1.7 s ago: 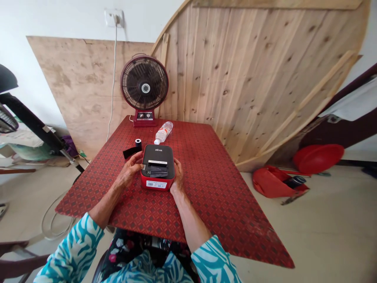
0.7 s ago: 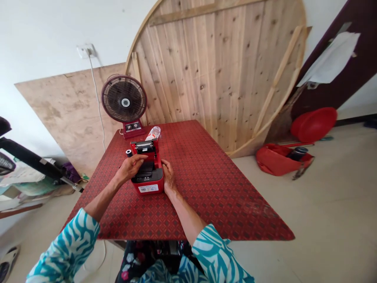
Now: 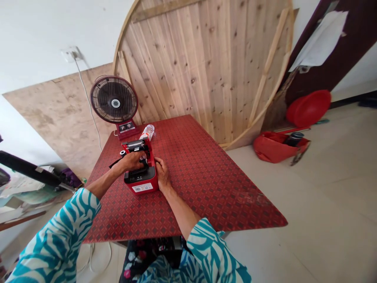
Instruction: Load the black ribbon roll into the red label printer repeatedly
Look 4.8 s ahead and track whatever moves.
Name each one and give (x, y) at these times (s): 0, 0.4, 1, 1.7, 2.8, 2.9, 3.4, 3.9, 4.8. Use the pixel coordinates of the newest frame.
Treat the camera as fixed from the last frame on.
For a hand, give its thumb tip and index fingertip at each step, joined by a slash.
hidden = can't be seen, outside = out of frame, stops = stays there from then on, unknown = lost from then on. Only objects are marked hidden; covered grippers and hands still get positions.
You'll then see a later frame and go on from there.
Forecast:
black ribbon roll: (142, 162) (106, 157) (117, 163) hidden (116, 162) stops
black ribbon roll: (123, 154) (123, 154) (123, 154) (120, 153) (142, 164) (142, 164) (138, 167) (137, 166) (136, 169)
left hand: (143, 165)/(148, 161) (110, 163)/(110, 155) (119, 164)/(118, 159) (120, 155)/(121, 153) (144, 167)/(147, 164) (145, 166)/(147, 165) (139, 182)/(139, 172) (136, 175)/(139, 175) (136, 187)/(139, 186)

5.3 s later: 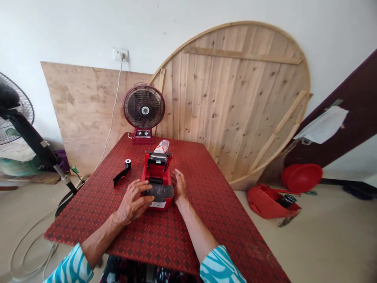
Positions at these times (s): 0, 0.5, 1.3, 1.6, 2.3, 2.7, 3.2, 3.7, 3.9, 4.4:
black ribbon roll: (156, 181) (156, 181) hidden hidden hidden hidden hidden (158, 170) (158, 170) (155, 171)
left hand: (148, 199)/(154, 200) (149, 200)/(154, 199) (147, 179)/(144, 166) (145, 183)/(145, 169) (143, 184)/(145, 170) (142, 183)/(144, 170) (143, 182)/(145, 170) (143, 182)/(144, 170) (144, 179)/(142, 170) (155, 175)/(159, 172)

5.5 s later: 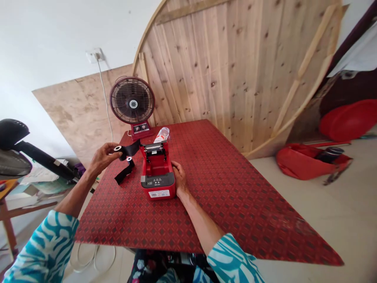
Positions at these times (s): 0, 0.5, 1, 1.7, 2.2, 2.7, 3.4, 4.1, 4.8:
black ribbon roll: (130, 162) (130, 162) (130, 162) (131, 162) (131, 165) (135, 166) (159, 166) (159, 167) (156, 169)
black ribbon roll: (119, 152) (131, 150) (133, 154) stops
left hand: (122, 154)/(119, 147) (134, 150)/(132, 147) (137, 153)/(134, 153) (126, 160)/(131, 159) (133, 166)/(130, 164) (137, 169)/(134, 164) (163, 168)/(159, 170) (157, 170)/(162, 168) (160, 170)/(163, 173)

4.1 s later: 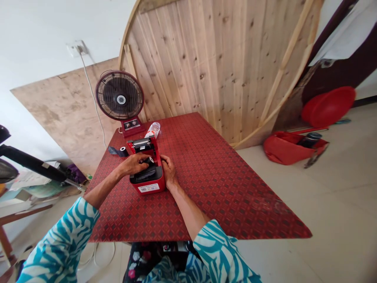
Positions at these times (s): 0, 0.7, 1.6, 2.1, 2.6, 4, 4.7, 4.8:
left hand: (147, 165)/(152, 163) (150, 165)/(154, 168) (147, 166)/(148, 170) (147, 179)/(149, 179) (146, 187)/(150, 181) (129, 171)/(133, 163) (135, 174)/(135, 162) (135, 175)/(135, 162)
right hand: (163, 161)/(159, 156) (163, 161)/(159, 156) (163, 162)/(159, 157) (162, 161)/(159, 157) (161, 148)/(158, 144) (166, 164)/(163, 158) unknown

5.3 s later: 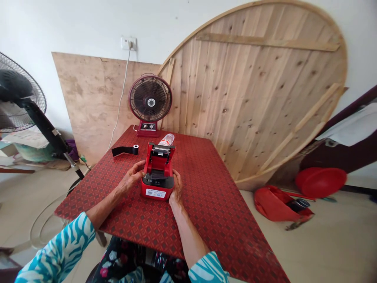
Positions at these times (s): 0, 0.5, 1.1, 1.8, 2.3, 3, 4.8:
red label printer: (158, 175) (157, 177) (157, 177) (158, 174) (158, 175) (158, 174) (166, 174)
black ribbon roll: (157, 173) (156, 169) (159, 168) (129, 172) stops
black ribbon roll: (135, 149) (135, 149) (135, 149) (135, 149) (135, 149) (135, 155) (178, 178)
left hand: (145, 173)/(147, 162) (159, 171)/(161, 174) (159, 171)/(163, 168) (129, 172)/(130, 167) (135, 149)/(138, 143) (133, 144)/(134, 147) (172, 180)/(167, 176)

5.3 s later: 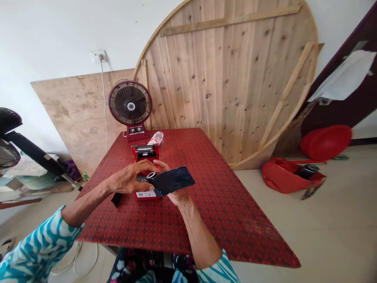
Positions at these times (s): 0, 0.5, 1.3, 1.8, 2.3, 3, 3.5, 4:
red label printer: (147, 169) (147, 169) (147, 169) (147, 169) (147, 169) (147, 169) (140, 174) (133, 174)
black ribbon roll: (154, 181) (136, 156) (147, 163) (147, 169) (146, 168) (145, 175) (143, 175) (142, 175)
left hand: (155, 188)/(162, 175) (135, 163)/(134, 157) (145, 171)/(143, 167) (145, 174)/(145, 171) (143, 162)/(143, 161) (143, 189)/(146, 190) (139, 191)/(143, 192) (137, 192)/(142, 193)
right hand: (160, 177)/(155, 163) (170, 165)/(169, 161) (167, 170)/(167, 167) (167, 170)/(166, 167) (166, 170)/(165, 168) (166, 171)/(165, 168) (161, 157)/(161, 154) (160, 146)/(155, 152)

